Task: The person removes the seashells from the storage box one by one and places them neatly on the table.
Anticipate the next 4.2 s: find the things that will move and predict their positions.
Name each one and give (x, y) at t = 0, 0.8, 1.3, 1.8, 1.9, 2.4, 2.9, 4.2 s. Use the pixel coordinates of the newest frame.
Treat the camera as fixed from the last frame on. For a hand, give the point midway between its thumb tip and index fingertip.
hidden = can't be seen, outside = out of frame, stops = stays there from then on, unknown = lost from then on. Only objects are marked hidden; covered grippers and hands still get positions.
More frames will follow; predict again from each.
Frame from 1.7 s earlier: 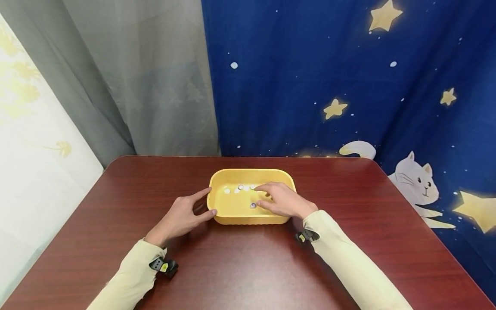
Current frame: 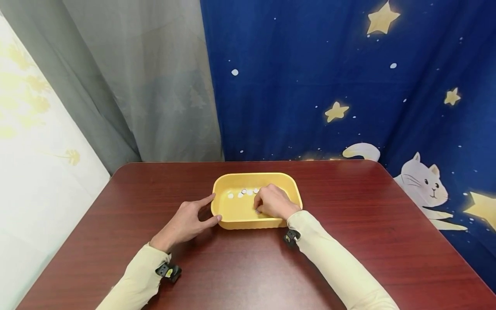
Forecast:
purple-gray seashell: hidden hidden (260, 212) (257, 220) (256, 222) (245, 237) (237, 249) hidden
right hand: (251, 212) (252, 207) (254, 210) (251, 218) (250, 221) (239, 236) (230, 248) (227, 251)

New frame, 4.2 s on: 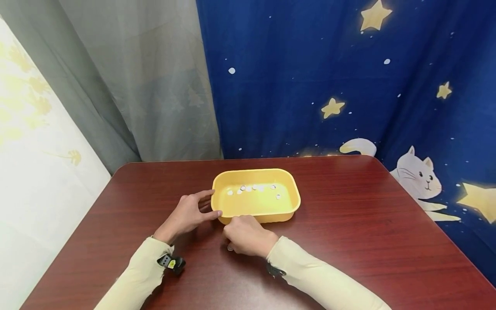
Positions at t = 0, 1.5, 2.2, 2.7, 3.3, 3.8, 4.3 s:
right hand: (227, 245) (235, 230) (242, 212) (250, 204) (262, 200) (269, 197) (274, 196)

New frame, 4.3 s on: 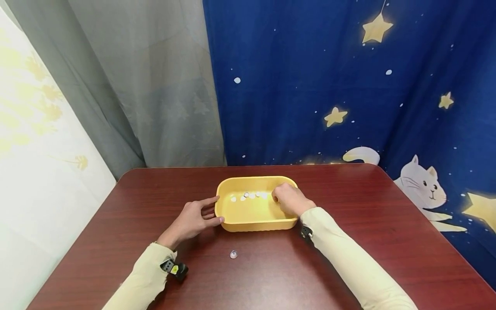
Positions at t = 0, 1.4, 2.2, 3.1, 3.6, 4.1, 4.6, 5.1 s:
small off-white seashell: hidden hidden hidden hidden hidden (257, 225) (254, 231) (250, 239)
right hand: (278, 203) (271, 205) (262, 206) (257, 213) (254, 217) (251, 224) (248, 231) (244, 240)

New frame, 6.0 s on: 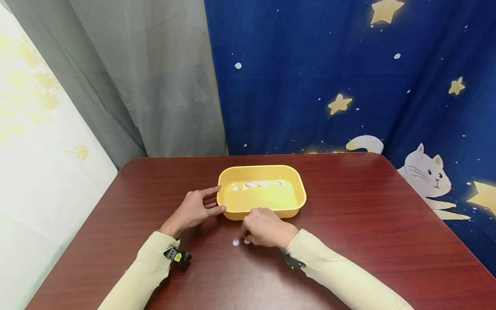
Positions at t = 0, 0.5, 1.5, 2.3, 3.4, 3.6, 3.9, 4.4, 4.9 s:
right hand: (242, 241) (239, 241) (238, 234) (247, 207) (265, 180) (265, 178) (266, 176) (272, 179) (263, 186)

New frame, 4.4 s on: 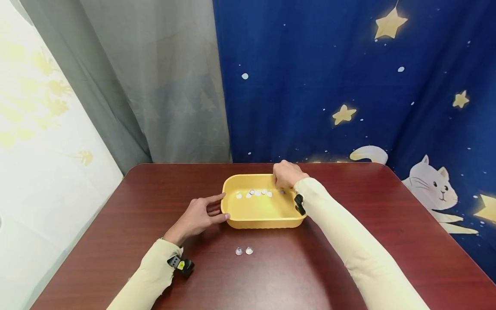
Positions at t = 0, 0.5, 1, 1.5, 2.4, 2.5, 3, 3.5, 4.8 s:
white seashell: (269, 194) (269, 194) (269, 196) (269, 197) (266, 196) (264, 194) (262, 192) (263, 199) (264, 233)
right hand: (276, 187) (267, 193) (266, 195) (267, 197) (267, 196) (265, 196) (256, 195) (258, 204) (259, 238)

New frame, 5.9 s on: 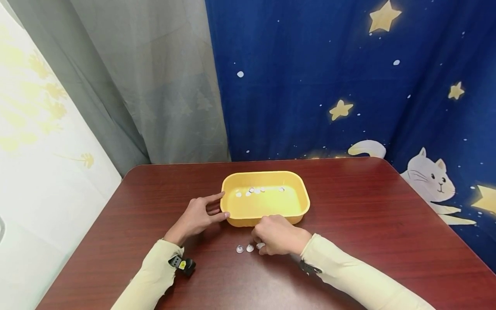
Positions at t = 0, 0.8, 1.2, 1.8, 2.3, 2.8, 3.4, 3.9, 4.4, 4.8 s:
right hand: (257, 251) (256, 249) (257, 248) (257, 247) (256, 242) (252, 222) (250, 194) (243, 191) stops

